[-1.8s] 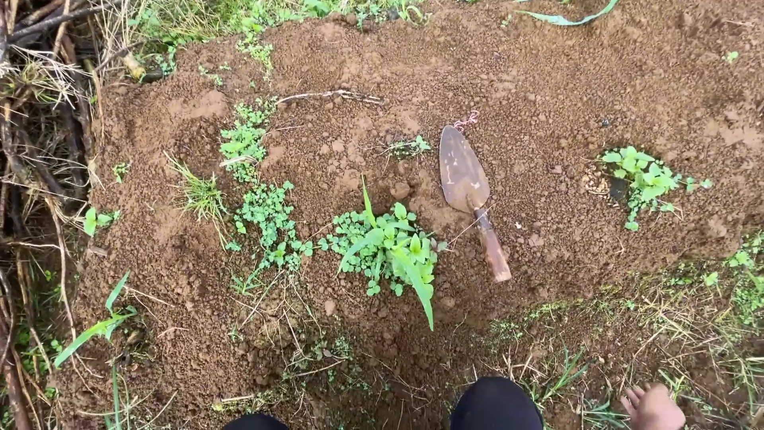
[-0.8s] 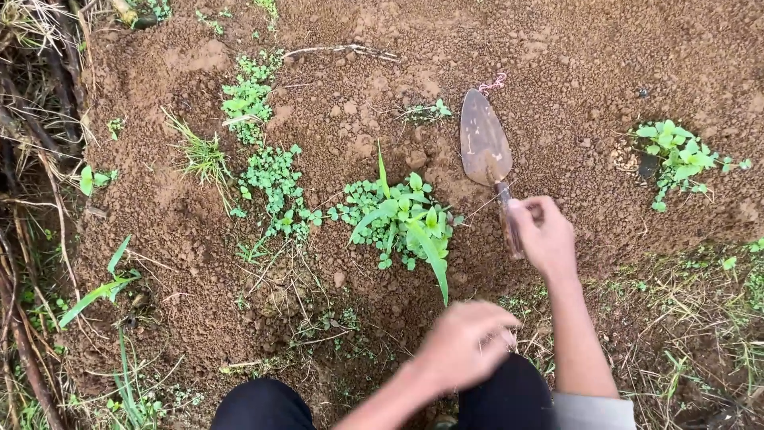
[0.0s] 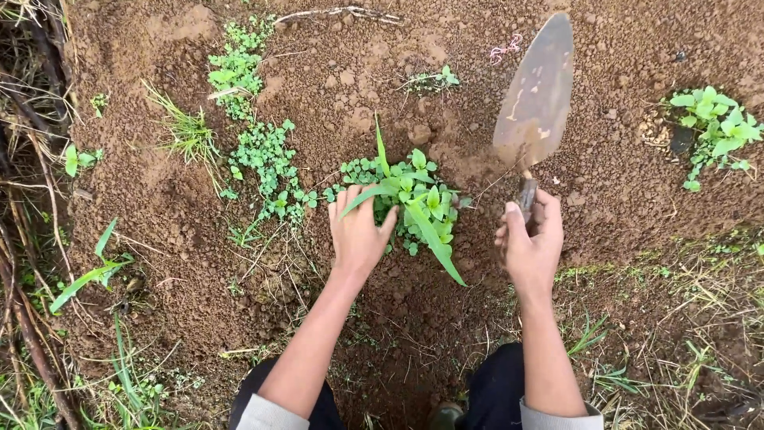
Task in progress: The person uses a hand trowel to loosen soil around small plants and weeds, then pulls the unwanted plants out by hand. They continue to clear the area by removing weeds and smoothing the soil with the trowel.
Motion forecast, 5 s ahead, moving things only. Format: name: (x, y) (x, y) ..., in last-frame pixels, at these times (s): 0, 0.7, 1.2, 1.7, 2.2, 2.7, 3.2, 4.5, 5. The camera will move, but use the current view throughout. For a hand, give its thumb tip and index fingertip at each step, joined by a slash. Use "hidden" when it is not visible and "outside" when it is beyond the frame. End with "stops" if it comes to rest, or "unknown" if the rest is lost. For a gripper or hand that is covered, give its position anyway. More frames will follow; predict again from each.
metal hand trowel: (531, 119) (509, 130) (485, 134) (488, 133) (485, 130) (485, 131) (470, 134) stops
left hand: (395, 212)/(380, 203) (374, 217)/(375, 194) (358, 204)/(370, 203) (329, 208)/(330, 193) (319, 186)/(326, 186) (361, 197)/(363, 177) (360, 194)/(365, 190) (347, 195)/(355, 194) (314, 201)/(318, 205)
right hand: (513, 211)/(524, 193) (500, 196)/(509, 185) (481, 199)/(489, 187) (485, 196)/(490, 185) (484, 195)/(489, 185) (482, 196)/(487, 186) (472, 197)/(477, 185) stops

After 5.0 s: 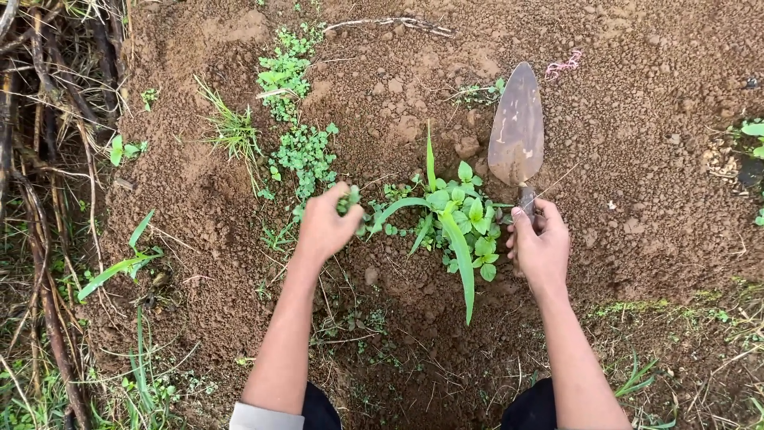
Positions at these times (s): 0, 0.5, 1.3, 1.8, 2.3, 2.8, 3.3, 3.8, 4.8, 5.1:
bunch of broad-leaved weeds: (473, 222) (473, 222) (473, 222) (473, 222) (473, 222) (473, 222) (473, 222) (476, 228) (485, 258) (496, 284)
left hand: (353, 207)/(357, 210) (377, 217)/(382, 215) (389, 209)/(399, 201) (350, 181)/(356, 203) (409, 248)/(407, 220) (433, 245)/(421, 242) (430, 260)/(430, 262) (469, 283)/(463, 257) (477, 291)/(474, 265) (496, 315)/(477, 284)

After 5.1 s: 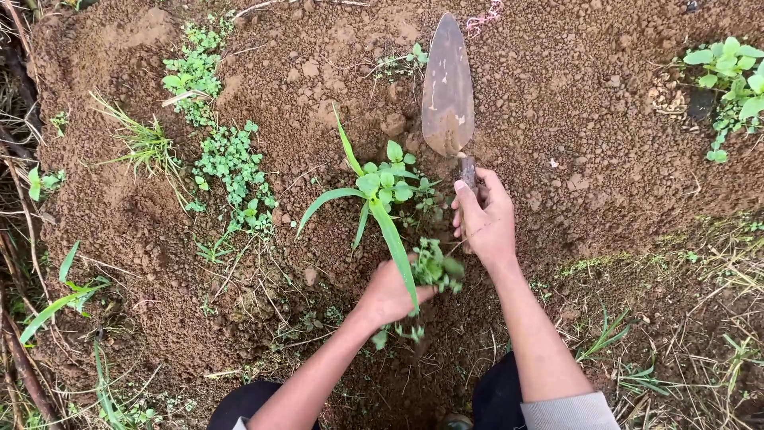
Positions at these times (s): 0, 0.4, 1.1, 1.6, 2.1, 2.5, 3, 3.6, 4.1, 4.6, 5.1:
metal hand trowel: (450, 113) (451, 117) (460, 110) (471, 107) (468, 108) (498, 203) (382, 175) (382, 138) (387, 134) stops
bunch of broad-leaved weeds: (434, 266) (409, 212) (461, 272) (422, 196) (430, 228) (439, 307) (413, 269) (406, 193) (410, 203) (423, 257) (416, 184)
left hand: (441, 297)/(425, 266) (408, 239)/(392, 217) (439, 286)/(443, 279) (424, 216)/(413, 194) (419, 258)/(427, 240) (403, 330)/(421, 304) (407, 297)/(397, 257) (409, 221)/(385, 198) (387, 223)/(391, 198) (412, 275)/(410, 248) (399, 206)/(398, 182)
right hand: (461, 184)/(462, 173) (463, 185)/(463, 174) (471, 181)/(470, 170) (481, 179)/(480, 167) (483, 181)/(483, 168) (553, 261)/(552, 244) (446, 210)/(439, 191) (446, 169)/(439, 147) (450, 168)/(440, 146) (449, 166)/(439, 144) (450, 163)/(440, 139)

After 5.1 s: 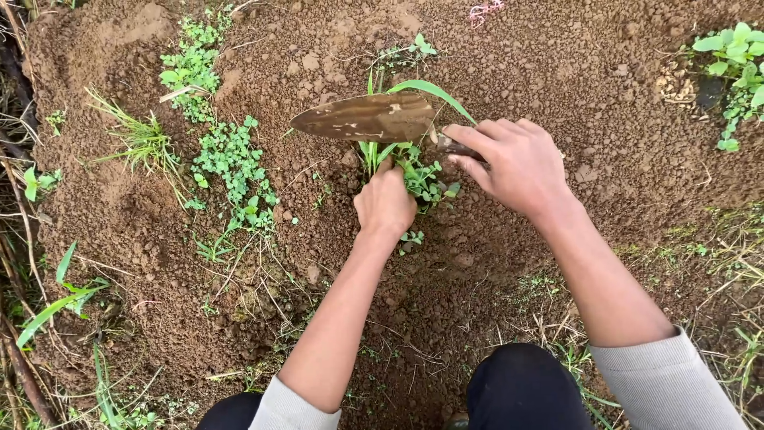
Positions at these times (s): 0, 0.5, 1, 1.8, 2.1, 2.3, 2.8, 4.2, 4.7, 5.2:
bunch of broad-leaved weeds: (420, 178) (442, 227) (424, 358) stops
left hand: (403, 201)/(402, 177) (416, 251)/(423, 226) (414, 284)/(416, 246) (415, 219)/(421, 210) (415, 218)/(422, 208) (417, 220)/(430, 203) (423, 223)/(431, 208) (381, 222)/(386, 210) (406, 219)/(410, 216) (431, 220)/(433, 196)

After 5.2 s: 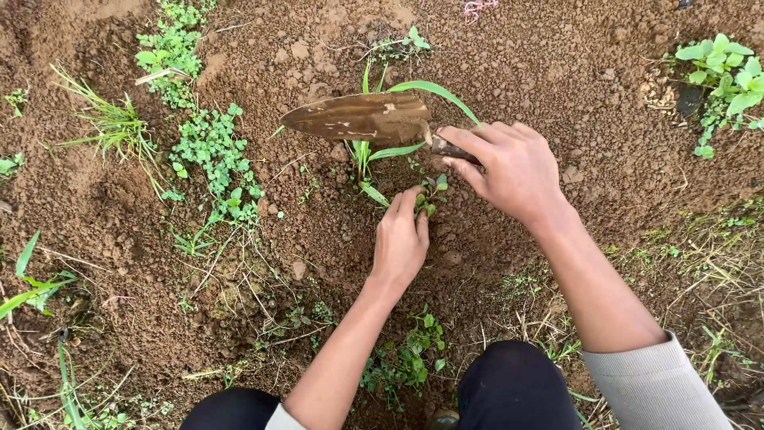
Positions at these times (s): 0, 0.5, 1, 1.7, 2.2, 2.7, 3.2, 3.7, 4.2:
metal hand trowel: (380, 121) (382, 119) (390, 120) (388, 120) (383, 115) (401, 79) (338, 31) (271, 136) (261, 99)
small weed sprig: (433, 186) (427, 190) (430, 212) (415, 168) (426, 179) hidden hidden hidden hidden
clump of clover-like weeds: (215, 149) (215, 149) (215, 149) (215, 149) (215, 149) (215, 149) (215, 149) (220, 143) (230, 136)
left hand: (419, 218)/(422, 193) (423, 212)/(428, 199) (423, 222)/(428, 224) (415, 186)/(402, 171) (427, 194)/(422, 176) (377, 347)/(396, 310) (265, 228)/(259, 209) (263, 171)/(242, 147) (248, 160)/(249, 161)
right hand: (448, 159)/(441, 135) (452, 159)/(442, 136) (461, 161)/(453, 137) (459, 158)/(449, 133) (456, 154)/(446, 130) (479, 124)/(473, 106) (395, 134)/(410, 103) (330, 195)/(328, 169) (314, 169)/(312, 140)

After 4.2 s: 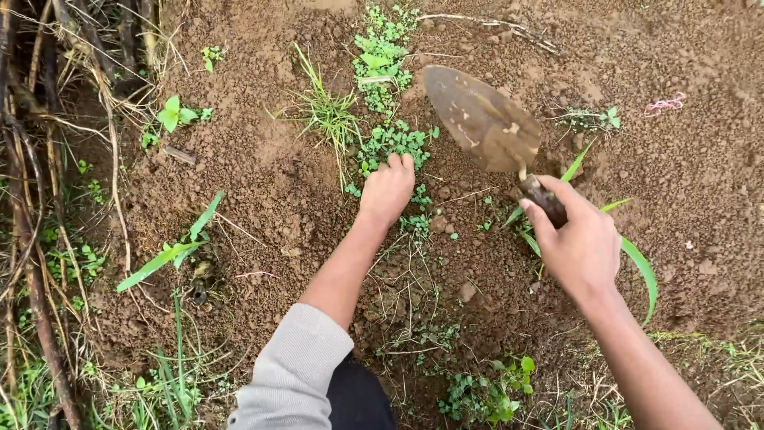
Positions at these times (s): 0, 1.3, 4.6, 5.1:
metal hand trowel: (493, 134) (501, 68) hidden (595, 79)
clump of clover-like weeds: (394, 146) (391, 164) (373, 125) hidden
left hand: (401, 171)/(401, 172) (382, 193)/(394, 182) (374, 130)/(365, 135) (394, 74)/(372, 100)
right hand: (526, 208)/(531, 182) (533, 136)/(537, 111) unknown

